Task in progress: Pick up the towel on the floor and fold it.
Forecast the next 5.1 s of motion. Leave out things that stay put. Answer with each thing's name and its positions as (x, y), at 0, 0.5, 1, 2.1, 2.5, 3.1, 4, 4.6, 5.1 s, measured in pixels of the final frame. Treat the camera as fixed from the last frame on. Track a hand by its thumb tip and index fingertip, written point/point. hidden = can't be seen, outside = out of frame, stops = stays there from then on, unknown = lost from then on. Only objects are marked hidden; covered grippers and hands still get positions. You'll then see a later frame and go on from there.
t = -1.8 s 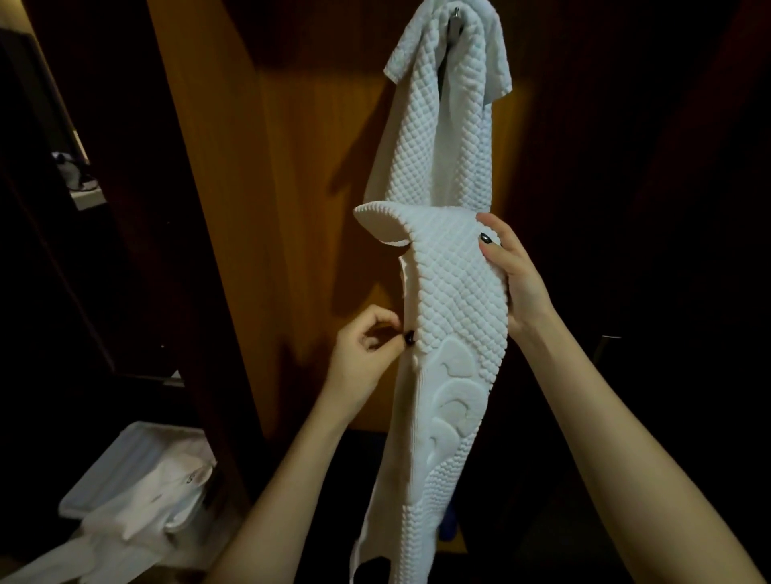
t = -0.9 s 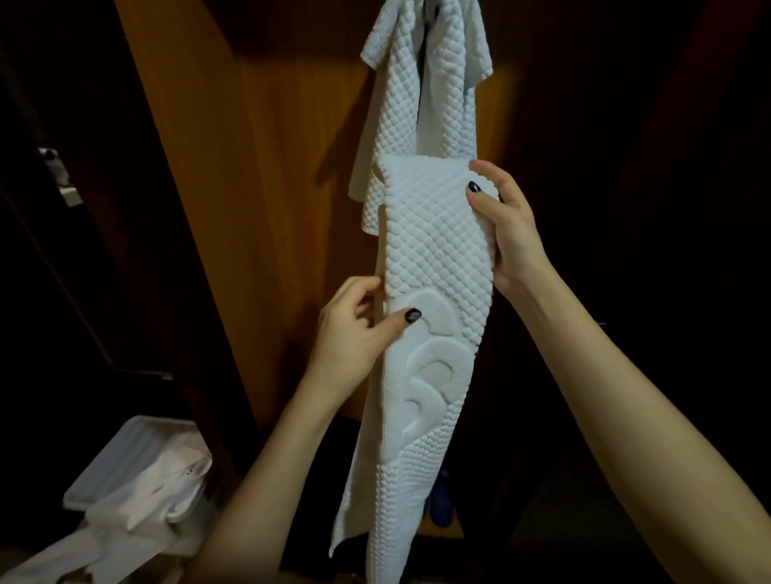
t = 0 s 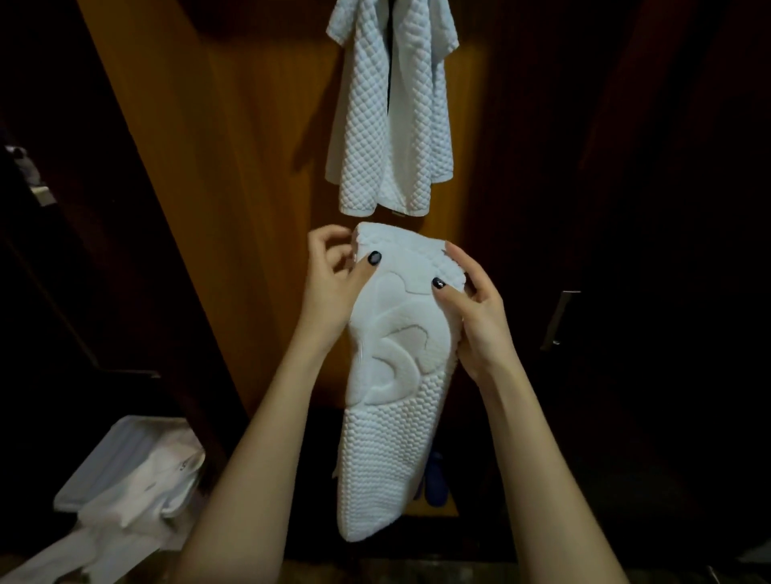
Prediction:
white waffle-textured towel: (398, 361) (432, 396) (418, 403) (411, 425) (398, 387) (420, 390) (436, 386) (438, 361) (425, 365)
left hand: (374, 258)/(354, 238) (380, 360)/(393, 366) (395, 381)/(395, 377) (412, 295)/(413, 282) (398, 288)/(403, 284) (378, 311)/(378, 287) (412, 335)/(404, 324) (407, 348)/(403, 367) (381, 344)/(394, 343)
right hand: (430, 288)/(441, 248) (475, 316)/(487, 280) (484, 323)/(501, 294) (506, 276)/(472, 284) (465, 305)/(475, 266) (463, 257)/(454, 246) (479, 238)/(481, 234) (483, 238)/(481, 232) (483, 235)/(480, 223)

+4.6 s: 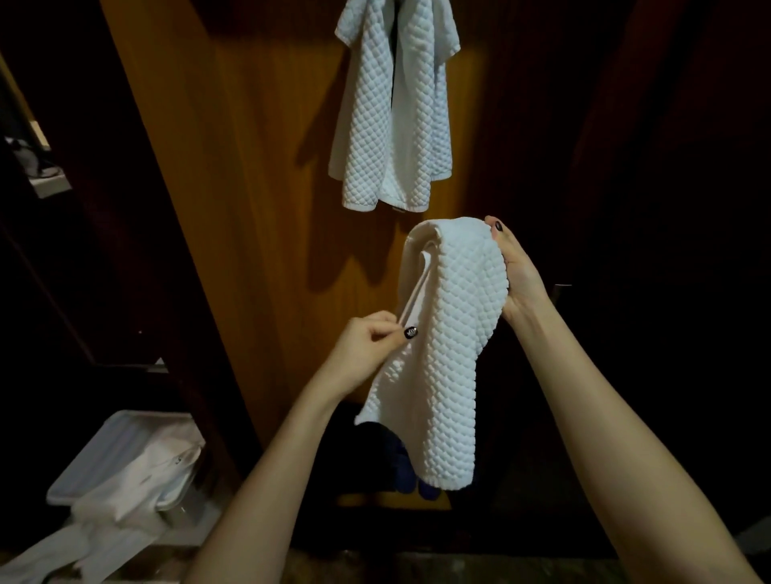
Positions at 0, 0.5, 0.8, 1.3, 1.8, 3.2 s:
white waffle-textured towel: (440, 343) (426, 347) (409, 346) (395, 398) (391, 372) (439, 372)
left hand: (411, 331)/(406, 349) (386, 326)/(398, 326) (407, 299)/(412, 290) (419, 322)/(429, 322) (380, 328)/(386, 309) (377, 314)/(339, 279)
right hand: (482, 228)/(480, 223) (482, 226)/(479, 215) (480, 237)/(480, 225) (470, 259)/(445, 267) (479, 290)/(458, 286) (493, 234)/(493, 243)

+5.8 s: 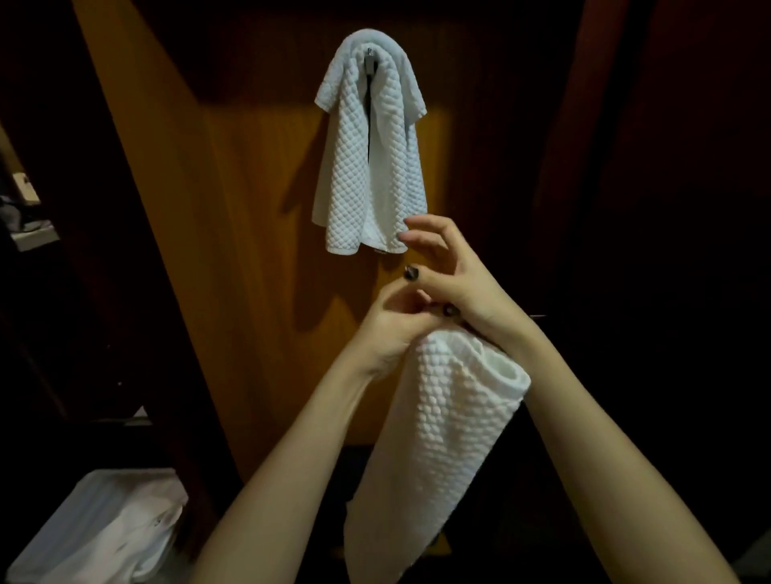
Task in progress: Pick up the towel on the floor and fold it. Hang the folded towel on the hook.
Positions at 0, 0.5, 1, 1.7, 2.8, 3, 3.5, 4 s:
white waffle-textured towel: hidden outside outside outside (374, 575) (370, 542) (397, 478) (443, 463)

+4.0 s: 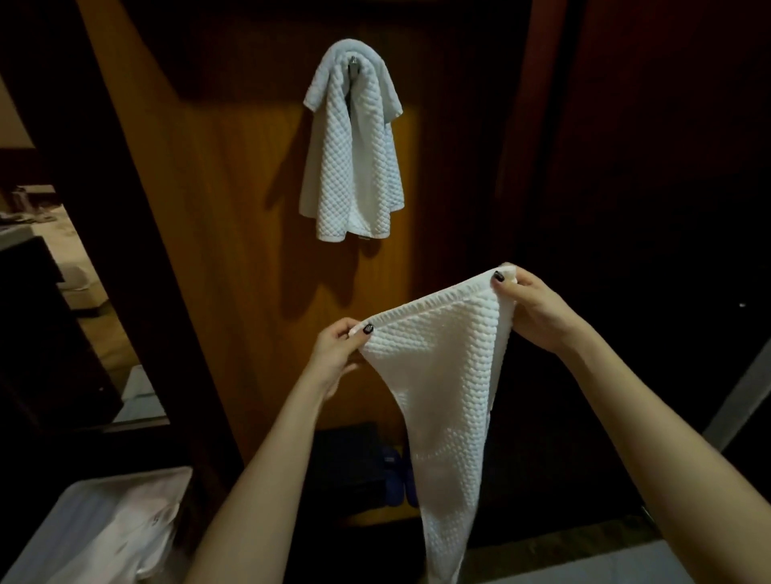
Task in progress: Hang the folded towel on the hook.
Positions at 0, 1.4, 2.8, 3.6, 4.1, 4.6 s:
white waffle-textured towel: (448, 391) (491, 352) (456, 291) (463, 267) (464, 271) (453, 261)
left hand: (372, 331)/(371, 335) (477, 240)/(474, 238) (432, 163)/(413, 171) (454, 268)/(423, 253) (458, 268)/(434, 280) (434, 307)/(424, 324)
right hand: (484, 277)/(482, 288) (473, 235)/(470, 200) (475, 205)/(469, 183) (476, 156)/(478, 123) (477, 152)/(479, 117) (473, 129)/(475, 92)

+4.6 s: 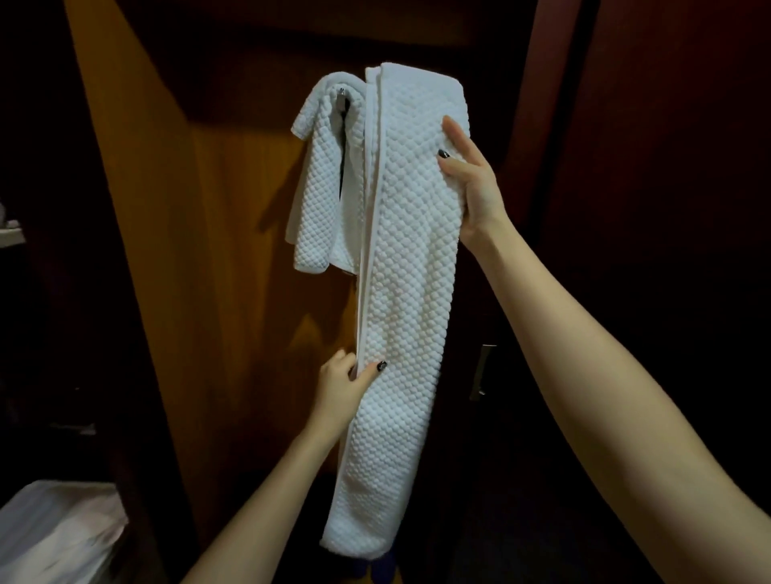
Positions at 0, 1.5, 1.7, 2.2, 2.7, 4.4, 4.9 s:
white waffle-textured towel: (404, 313) (422, 339) (428, 340) (377, 283) (313, 131) (327, 74) (351, 74)
left hand: (381, 363)/(367, 380) (384, 420)/(372, 405) (390, 418)/(379, 429) (316, 306)/(321, 299) (233, 139)/(241, 139) unknown
right hand: (433, 166)/(438, 126) (470, 172)/(473, 134) (476, 179)/(476, 144) (501, 157)/(486, 131) (436, 82)/(464, 51) (435, 88)/(428, 91) (441, 109)/(436, 108)

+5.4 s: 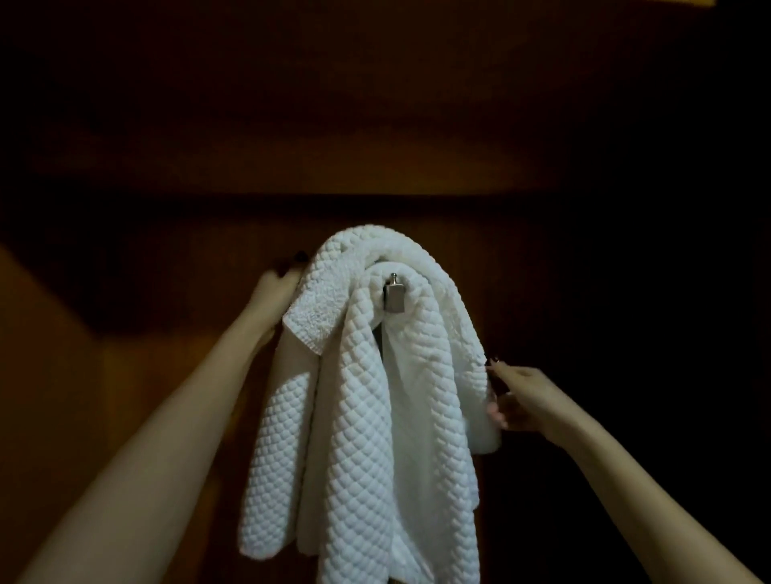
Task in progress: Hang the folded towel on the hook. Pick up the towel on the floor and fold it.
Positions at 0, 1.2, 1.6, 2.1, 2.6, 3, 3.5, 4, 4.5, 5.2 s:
white waffle-textured towel: (355, 241) (366, 235) (363, 233) (379, 233) (379, 237) (482, 441) hidden hidden hidden hidden
left hand: (301, 258)/(302, 265) (328, 282)/(327, 252) (319, 259)/(322, 254) (301, 423)/(303, 407) (285, 455)/(282, 424) outside unknown
right hand: (488, 362)/(478, 383) (410, 243)/(409, 232) (414, 249)/(415, 243) (462, 433)/(460, 401) (478, 470)/(477, 450) outside unknown

